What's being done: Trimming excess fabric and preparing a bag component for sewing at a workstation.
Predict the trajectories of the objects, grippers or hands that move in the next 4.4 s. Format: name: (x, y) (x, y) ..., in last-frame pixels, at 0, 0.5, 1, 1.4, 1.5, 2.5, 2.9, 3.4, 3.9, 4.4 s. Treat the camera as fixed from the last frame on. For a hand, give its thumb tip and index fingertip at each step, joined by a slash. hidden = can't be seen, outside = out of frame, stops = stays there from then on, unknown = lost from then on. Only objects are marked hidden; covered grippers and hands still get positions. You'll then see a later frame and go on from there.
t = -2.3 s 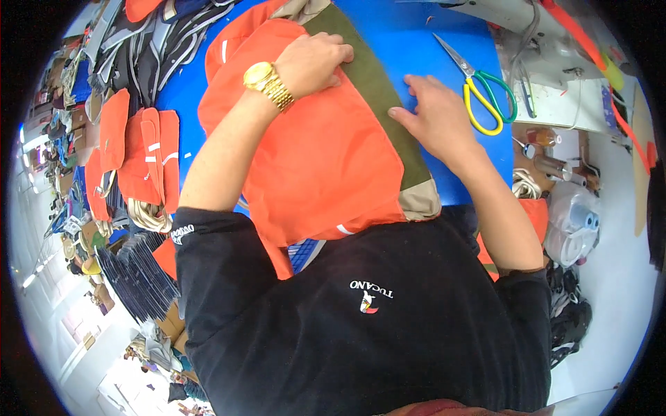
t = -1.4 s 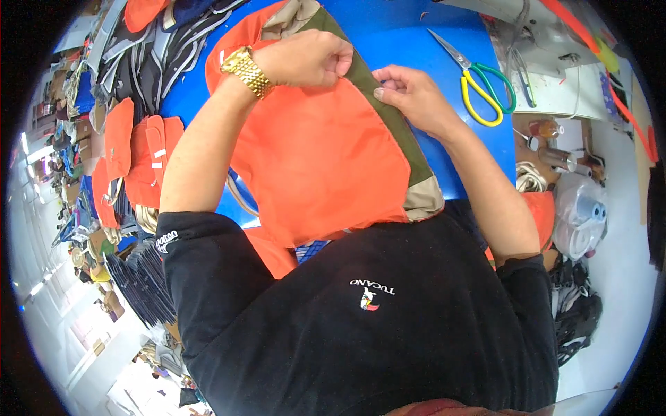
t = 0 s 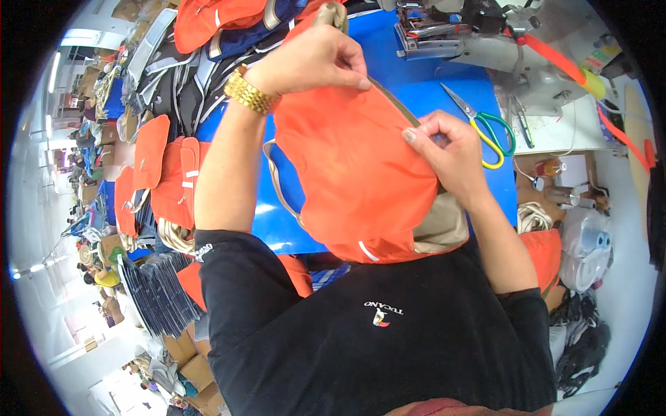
orange bag with olive and beige panels: (359, 161) (368, 162) (368, 161) (373, 140) (383, 131) (385, 110) (382, 85) (383, 93) (370, 72) (368, 72)
left hand: (363, 82)/(356, 78) (382, 92)/(372, 85) (383, 88)/(376, 84) (376, 53)/(365, 51) (380, 33)/(378, 27) (381, 48)/(372, 24) (418, 139)/(436, 105) (420, 138)/(432, 112) (415, 102)/(422, 77) (420, 140)/(415, 110)
right hand: (406, 134)/(418, 139) (420, 143)/(433, 152) (420, 136)/(422, 137) (431, 107)/(425, 109) (442, 98)/(434, 98) (428, 74)/(416, 71) (437, 105)/(421, 89) (430, 147)/(419, 133) (425, 112)/(413, 95) (426, 102)/(417, 95)

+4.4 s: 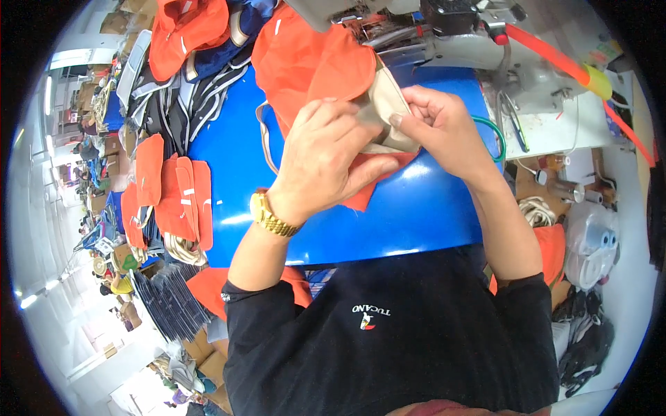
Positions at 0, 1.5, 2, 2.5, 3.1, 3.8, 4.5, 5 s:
orange bag with olive and beige panels: (328, 94) (349, 132) (348, 130) (346, 131) (340, 122) (325, 119) (335, 116) (337, 120)
left hand: (387, 163)/(379, 131) (352, 89)/(368, 68) (351, 71)/(363, 54) (352, 78)/(365, 56) (350, 84)/(359, 60) (370, 89)/(372, 72) (385, 145)/(393, 123) (385, 151)/(382, 131)
right hand: (395, 117)/(386, 109) (378, 103)/(368, 81) (375, 93)/(367, 68) (374, 95)/(365, 71) (377, 99)/(365, 76) (385, 112)/(374, 85) (409, 171)/(400, 132) (406, 176)/(398, 130)

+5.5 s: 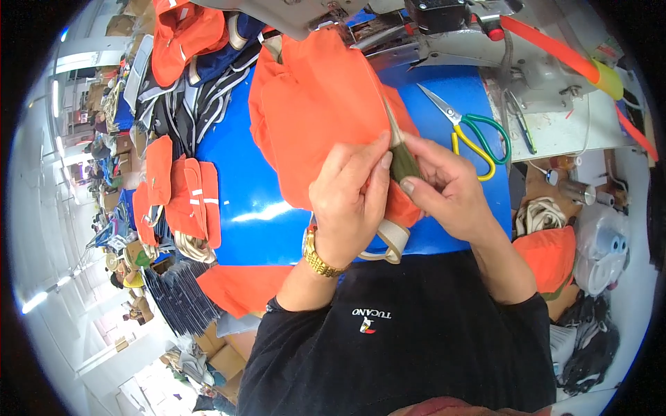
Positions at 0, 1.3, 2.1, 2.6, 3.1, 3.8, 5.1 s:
orange bag with olive and beige panels: (328, 120) (314, 111) (317, 110) (352, 154) (352, 142) (339, 138) (334, 139)
left hand: (384, 158)/(387, 136) (354, 88)/(358, 64) (332, 115)/(330, 80) (325, 109)/(333, 78) (348, 104)/(357, 83) (348, 83)/(360, 61) (344, 81)/(351, 63)
right hand: (406, 183)/(393, 134) (374, 102)/(360, 64) (369, 145)/(377, 122) (419, 234)/(429, 197) (372, 96)/(375, 92) (373, 92)/(374, 98) (387, 100)/(375, 94)

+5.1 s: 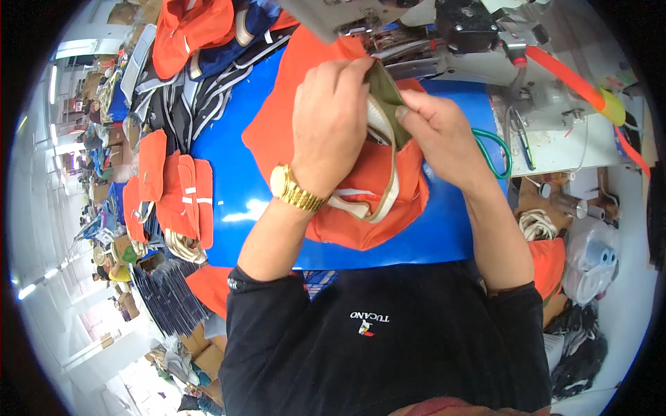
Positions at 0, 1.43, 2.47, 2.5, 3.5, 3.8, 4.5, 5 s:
orange bag with olive and beige panels: (343, 146) (340, 164) (368, 171) (369, 170) (362, 168) (357, 156) (356, 140) (335, 133)
left hand: (358, 88)/(368, 71) (369, 142)/(361, 136) (371, 196)/(390, 174) (370, 196)/(389, 174) (376, 217)/(389, 202) (402, 217)/(413, 192) (392, 126)/(399, 109) (382, 97)/(377, 86)
right hand: (399, 110)/(387, 104) (388, 237)/(409, 227) (421, 276)/(433, 241) (424, 256)/(441, 211) (412, 223)/(424, 225) (414, 227)/(416, 230) (405, 154)/(404, 165) (396, 104)/(384, 109)

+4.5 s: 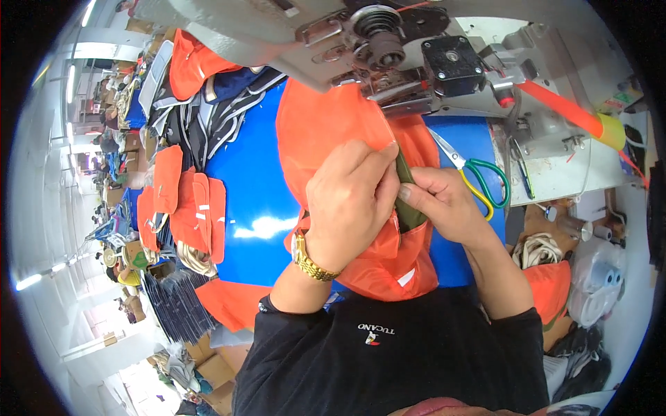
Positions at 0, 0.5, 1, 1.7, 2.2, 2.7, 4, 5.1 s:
orange bag with olive and beige panels: (354, 177) (336, 168) (346, 176) (352, 161) (357, 168) (360, 179) (339, 137) (330, 169)
left hand: (387, 164)/(394, 148) (379, 135)/(374, 124) (381, 196)/(384, 151) (385, 204)/(397, 183) (382, 199)/(398, 185) (382, 207)/(392, 189) (385, 194)/(384, 167) (335, 145)/(341, 102)
right hand: (400, 190)/(400, 199) (394, 140)/(382, 144) (403, 147)/(409, 122) (424, 287)/(437, 270) (412, 228)/(427, 191) (410, 240)/(428, 242) (402, 153)/(409, 155) (400, 202)/(403, 166)

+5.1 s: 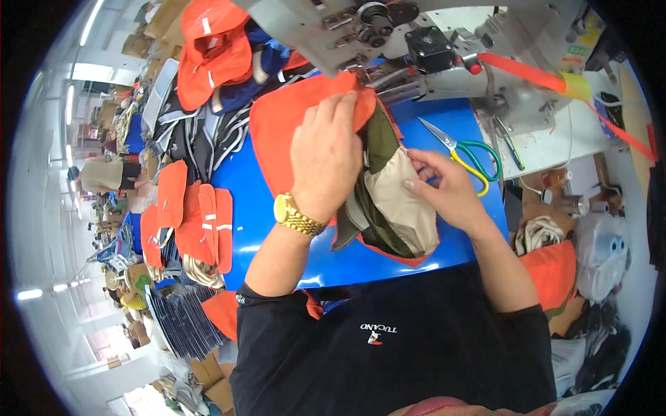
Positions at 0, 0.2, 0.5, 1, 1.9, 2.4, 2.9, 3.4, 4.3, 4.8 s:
orange bag with olive and beige panels: (343, 156) (352, 158) (348, 161) (345, 156) (334, 150) (340, 149) (343, 149) (340, 147) (338, 141) (352, 157)
left hand: (348, 132)/(352, 94) (352, 123)/(366, 95) (357, 121)/(373, 98) (374, 105)/(378, 94) (366, 138)/(370, 114) (373, 151)/(381, 124) (369, 138)/(367, 114) (375, 123)/(379, 100) (352, 183)/(356, 165) (387, 200)/(392, 187)
right hand: (408, 184)/(407, 153) (400, 163)/(404, 136) (394, 150)/(395, 139) (396, 129)/(398, 125) (387, 116)/(398, 118) (385, 109)/(399, 121) (388, 123)/(381, 134) (388, 118)/(381, 128) (393, 131)/(392, 105) (412, 236)/(429, 234)

